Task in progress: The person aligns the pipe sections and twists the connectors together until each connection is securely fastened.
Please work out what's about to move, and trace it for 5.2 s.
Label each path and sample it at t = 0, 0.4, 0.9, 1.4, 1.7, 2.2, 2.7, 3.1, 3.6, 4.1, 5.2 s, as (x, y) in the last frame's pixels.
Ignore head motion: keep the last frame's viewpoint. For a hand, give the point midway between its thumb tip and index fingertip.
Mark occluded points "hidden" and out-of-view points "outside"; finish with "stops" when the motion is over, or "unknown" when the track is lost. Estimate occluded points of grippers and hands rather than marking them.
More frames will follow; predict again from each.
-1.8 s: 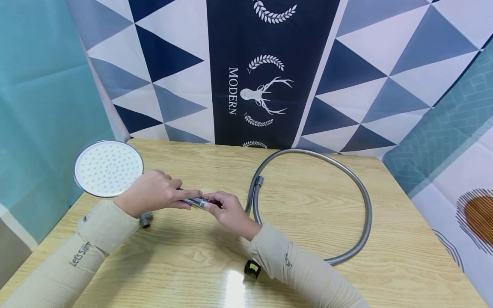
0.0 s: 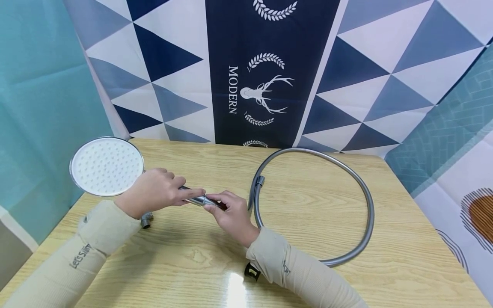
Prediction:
round chrome shower head: (119, 171) (123, 152) (130, 148) (142, 163) (144, 170) (137, 176) (135, 175) (129, 178) (123, 182) (114, 187) (118, 173)
left hand: (206, 195) (197, 186) (191, 179) (193, 189) (191, 193) (188, 197) (186, 198) (182, 200) (177, 201) (174, 202) (152, 221)
right hand: (213, 202) (207, 194) (208, 192) (207, 197) (207, 202) (204, 203) (205, 212) (205, 212) (247, 192) (278, 188) (268, 202)

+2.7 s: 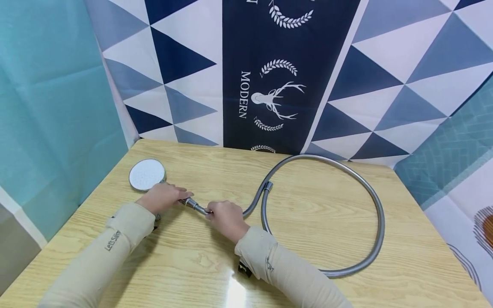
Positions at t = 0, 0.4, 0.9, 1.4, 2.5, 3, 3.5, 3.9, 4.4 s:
round chrome shower head: (153, 178) (146, 181) (138, 185) (132, 190) (126, 189) stops
grey flexible shower hose: (365, 184) (370, 185) (371, 185) (371, 185) (369, 187) (377, 183) (377, 183) (376, 182) (373, 184)
small chrome pipe connector: (158, 218) (158, 218) (158, 218) (158, 218) (151, 215) (156, 210) (169, 197) (176, 200) (189, 206)
left hand: (194, 200) (191, 202) (185, 203) (182, 204) (161, 223) (165, 217) (176, 201) (187, 204) (203, 209)
right hand: (214, 215) (213, 216) (256, 197) (287, 194) (277, 208) (284, 214) (275, 225) (269, 214) (260, 208)

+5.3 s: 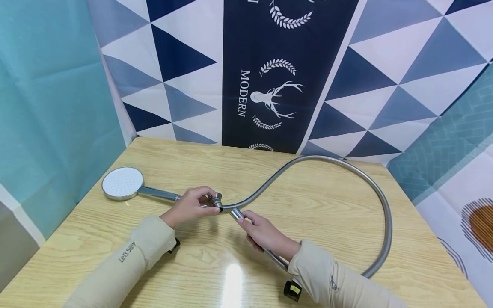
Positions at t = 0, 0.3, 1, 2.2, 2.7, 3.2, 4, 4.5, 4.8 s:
small chrome pipe connector: (216, 202) (221, 203) (228, 200) (223, 209) stops
left hand: (227, 206) (229, 202) (235, 204) (236, 212) stops

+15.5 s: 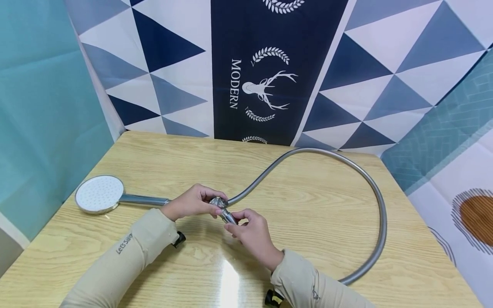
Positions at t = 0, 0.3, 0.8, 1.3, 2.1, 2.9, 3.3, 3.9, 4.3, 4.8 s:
right hand: (235, 221) (235, 222) (232, 223) (231, 224) (230, 229) (228, 227) (230, 232) stops

